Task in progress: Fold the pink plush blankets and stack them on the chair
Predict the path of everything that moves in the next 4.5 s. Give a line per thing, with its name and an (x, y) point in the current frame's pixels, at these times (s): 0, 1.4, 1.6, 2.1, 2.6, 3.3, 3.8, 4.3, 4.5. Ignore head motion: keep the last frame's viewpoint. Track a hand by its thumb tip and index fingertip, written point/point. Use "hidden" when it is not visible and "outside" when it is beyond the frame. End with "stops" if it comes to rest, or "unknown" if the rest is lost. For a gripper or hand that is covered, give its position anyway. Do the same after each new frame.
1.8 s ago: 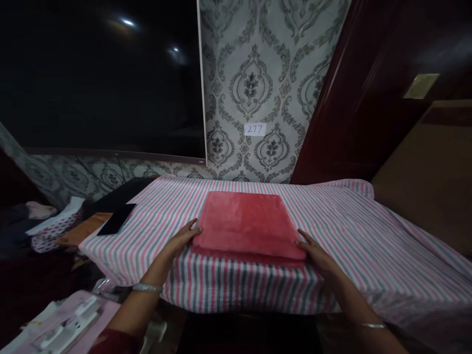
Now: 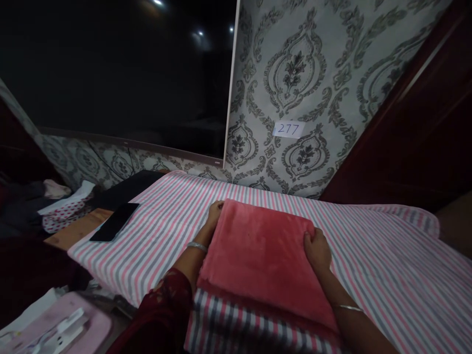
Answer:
folded pink plush blanket: (264, 254) (264, 254) (263, 256) (270, 257) (270, 253) (277, 259) stops
left hand: (229, 208)/(228, 208) (216, 246)/(214, 230) (215, 246)/(212, 231) (220, 262)/(211, 263) (214, 266)/(211, 262) (219, 272)/(223, 261) (218, 259)/(222, 252) (207, 271)/(208, 255) (206, 247)/(208, 240)
right hand: (307, 232)/(310, 230) (306, 232)/(311, 230) (306, 233)/(311, 230) (318, 259)/(313, 250) (326, 278)/(320, 268) (228, 239)/(229, 245) (232, 244)/(228, 238) (209, 278)/(208, 243) (221, 266)/(216, 245)

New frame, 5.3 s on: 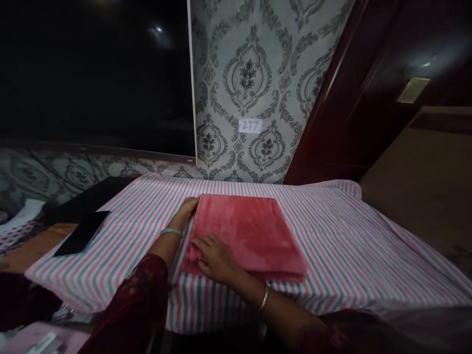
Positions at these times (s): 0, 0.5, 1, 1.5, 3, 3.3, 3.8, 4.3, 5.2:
left hand: (204, 196)/(200, 202) (198, 220)/(194, 216) (227, 248)/(222, 227) (241, 258)/(239, 236) (272, 269)/(287, 257) (281, 275)/(289, 259) (223, 208)/(217, 198) stops
right hand: (198, 261)/(188, 244) (217, 264)/(208, 250) (286, 259)/(283, 244) (289, 268)/(293, 247) unknown

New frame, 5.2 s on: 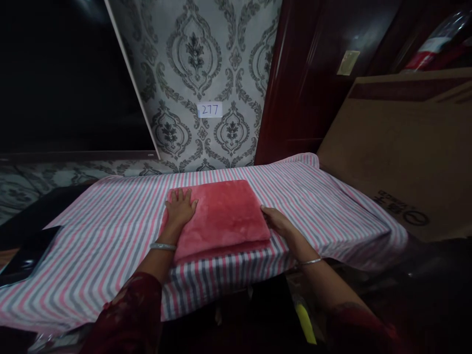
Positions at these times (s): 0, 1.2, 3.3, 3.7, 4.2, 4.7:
left hand: (195, 200)/(188, 190) (179, 247)/(181, 232) (159, 258)/(156, 250) (159, 258)/(159, 253) (179, 259)/(175, 237) (180, 258)/(186, 235)

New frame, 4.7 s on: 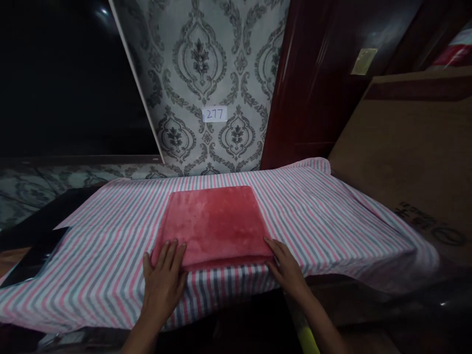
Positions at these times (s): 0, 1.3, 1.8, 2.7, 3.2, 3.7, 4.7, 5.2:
folded pink plush blanket: (212, 224) (223, 192) (233, 187) (207, 228) stops
left hand: (179, 267)/(185, 244) (240, 161)/(235, 159) (197, 118)/(192, 116) (153, 260)/(148, 256) (153, 242)/(149, 255) (152, 233)/(148, 244) (174, 197)/(168, 200) (171, 193)/(168, 196)
right hand: (270, 258)/(265, 238) (256, 248)/(241, 252) (286, 229)/(250, 219) (249, 216)/(245, 219) (251, 228)/(250, 223) (253, 225)/(255, 217) (229, 209)/(231, 198) (222, 198)/(225, 191)

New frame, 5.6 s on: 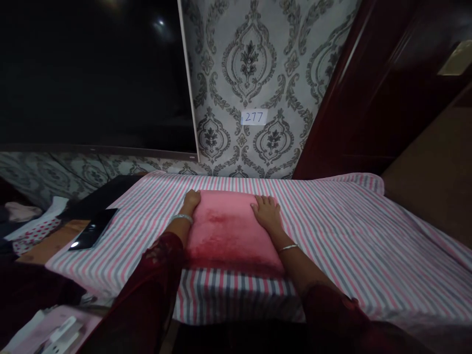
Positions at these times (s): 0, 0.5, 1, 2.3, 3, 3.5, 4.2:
left hand: (202, 189)/(198, 193) (187, 231)/(180, 237) (181, 235)/(180, 239) (178, 258)/(179, 238) (174, 260)/(183, 240) (216, 212)/(212, 198) (219, 210)/(213, 198)
right hand: (253, 204)/(257, 197) (260, 222)/(260, 212) (285, 268)/(278, 243) (297, 268)/(297, 247) (297, 276)/(288, 253) (244, 217)/(244, 199) (250, 208)/(254, 198)

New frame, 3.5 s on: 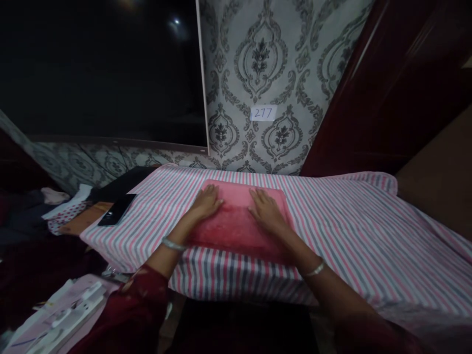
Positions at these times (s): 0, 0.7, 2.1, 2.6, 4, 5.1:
left hand: (222, 200)/(219, 188) (225, 200)/(220, 189) (223, 224)/(215, 208) (218, 235)/(217, 220) (260, 258)/(265, 234) (232, 229)/(231, 213)
right hand: (248, 205)/(249, 189) (255, 199)/(259, 190) (247, 191)/(248, 185) (204, 205)/(198, 197) (253, 206)/(248, 195) (257, 232)/(255, 217)

